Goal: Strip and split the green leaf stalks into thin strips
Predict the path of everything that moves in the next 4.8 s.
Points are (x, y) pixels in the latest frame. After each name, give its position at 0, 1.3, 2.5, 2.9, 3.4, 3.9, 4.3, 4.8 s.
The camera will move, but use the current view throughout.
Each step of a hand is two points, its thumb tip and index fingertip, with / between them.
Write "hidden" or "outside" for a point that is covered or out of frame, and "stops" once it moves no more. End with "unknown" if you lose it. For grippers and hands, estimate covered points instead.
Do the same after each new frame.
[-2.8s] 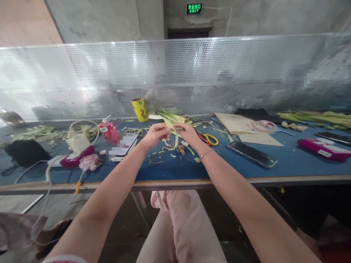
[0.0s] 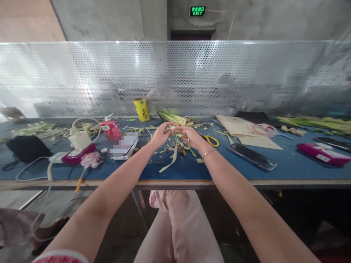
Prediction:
left hand: (171, 133)/(175, 126) (171, 137)/(174, 127) (175, 141)/(176, 137) (178, 141)/(177, 139) (172, 135)/(171, 135) (170, 134)/(169, 134) (173, 134)/(172, 136) (172, 133)/(169, 135)
right hand: (181, 135)/(175, 130) (182, 136)/(175, 129) (181, 134)/(177, 125) (180, 134)/(176, 126) (178, 140)/(168, 137) (167, 138)/(166, 139) (173, 128)/(175, 132) (173, 134)/(175, 137)

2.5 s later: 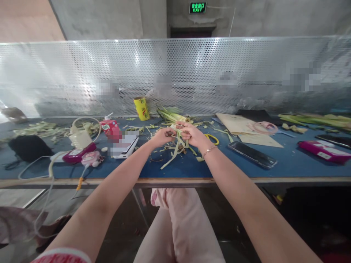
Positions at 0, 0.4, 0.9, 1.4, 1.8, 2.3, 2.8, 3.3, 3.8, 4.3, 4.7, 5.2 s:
pale green leaf strips: (177, 134) (178, 136) (170, 134) (167, 132) (174, 130) (173, 131) (173, 136) (172, 132) (172, 135) (174, 133) (173, 132) (170, 130)
left hand: (175, 140)/(175, 136) (178, 140)/(177, 137) (171, 133)/(171, 134) (169, 132)/(169, 132) (173, 133)/(172, 135) (171, 132)/(169, 134) (172, 138)/(172, 137) (172, 124)/(173, 135) (178, 131)/(173, 138) (177, 128)/(171, 138) (175, 127)/(170, 137) (168, 123)/(172, 135)
right hand: (181, 132)/(177, 124) (180, 132)/(176, 124) (177, 139)/(167, 135) (166, 136)/(166, 138) (173, 127)/(175, 131) (173, 132)/(175, 135) (175, 130)/(169, 132) (176, 126)/(178, 130) (171, 129)/(172, 134) (179, 120)/(176, 122) (179, 118)/(178, 125) (172, 128)/(176, 133)

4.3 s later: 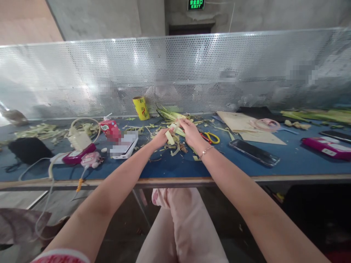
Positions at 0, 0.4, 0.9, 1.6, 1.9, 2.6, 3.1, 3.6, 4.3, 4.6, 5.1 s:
left hand: (177, 127)/(171, 138) (175, 126)/(170, 136) (168, 123)/(172, 134) (173, 124)/(173, 138) (169, 121)/(171, 137) (175, 128)/(175, 136) (174, 138)/(175, 131) (173, 138)/(175, 130) (174, 133)/(169, 130) (174, 131)/(172, 130) (177, 132)/(174, 130)
right hand: (178, 119)/(176, 121) (178, 117)/(178, 124) (171, 128)/(176, 132) (170, 136)/(172, 137) (172, 133)/(171, 132) (171, 139)/(173, 136) (173, 135)/(176, 132) unknown

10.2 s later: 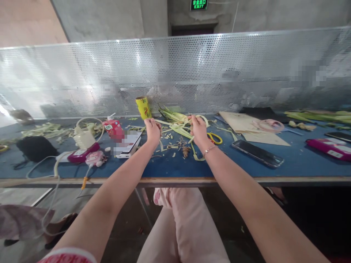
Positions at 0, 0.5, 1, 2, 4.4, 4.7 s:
pale green leaf strips: (178, 129) (174, 128) (170, 127) (179, 124) (177, 128) (172, 126)
left hand: (153, 117)/(153, 121) (155, 117)/(156, 120) (166, 115)/(165, 120) (167, 118)/(177, 128) (170, 118)/(169, 124) (170, 117)/(168, 125)
right hand: (193, 113)/(189, 119) (181, 122)/(179, 128) (171, 127)/(173, 133) (185, 114)/(185, 118) (180, 119)/(181, 126) (175, 123)/(177, 132)

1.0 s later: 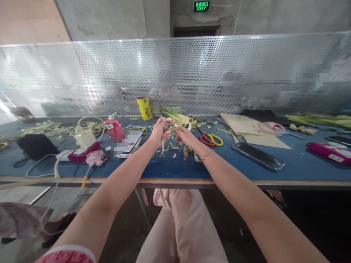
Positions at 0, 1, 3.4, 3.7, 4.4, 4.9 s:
pale green leaf strips: (172, 128) (181, 125) (178, 129) (174, 127) stops
left hand: (168, 116)/(167, 121) (169, 119)/(178, 129) (172, 118)/(170, 125) (172, 118)/(169, 125) stops
right hand: (173, 127)/(175, 134) (187, 116)/(187, 119) (182, 120)/(182, 127) (177, 124)/(179, 133) (175, 125)/(179, 130) (175, 124)/(177, 130)

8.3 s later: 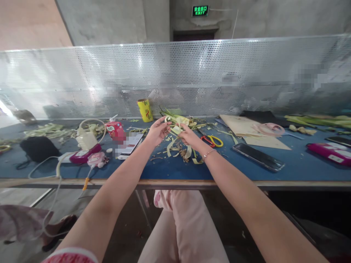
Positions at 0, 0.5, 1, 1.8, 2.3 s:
left hand: (169, 123)/(168, 118) (177, 132)/(175, 133) (178, 138)/(176, 139) (172, 129)/(171, 131) (174, 134)/(173, 135)
right hand: (178, 136)/(175, 125) (178, 132)/(178, 126) (178, 133)/(177, 127) (177, 138)/(169, 132) (176, 129)/(175, 132)

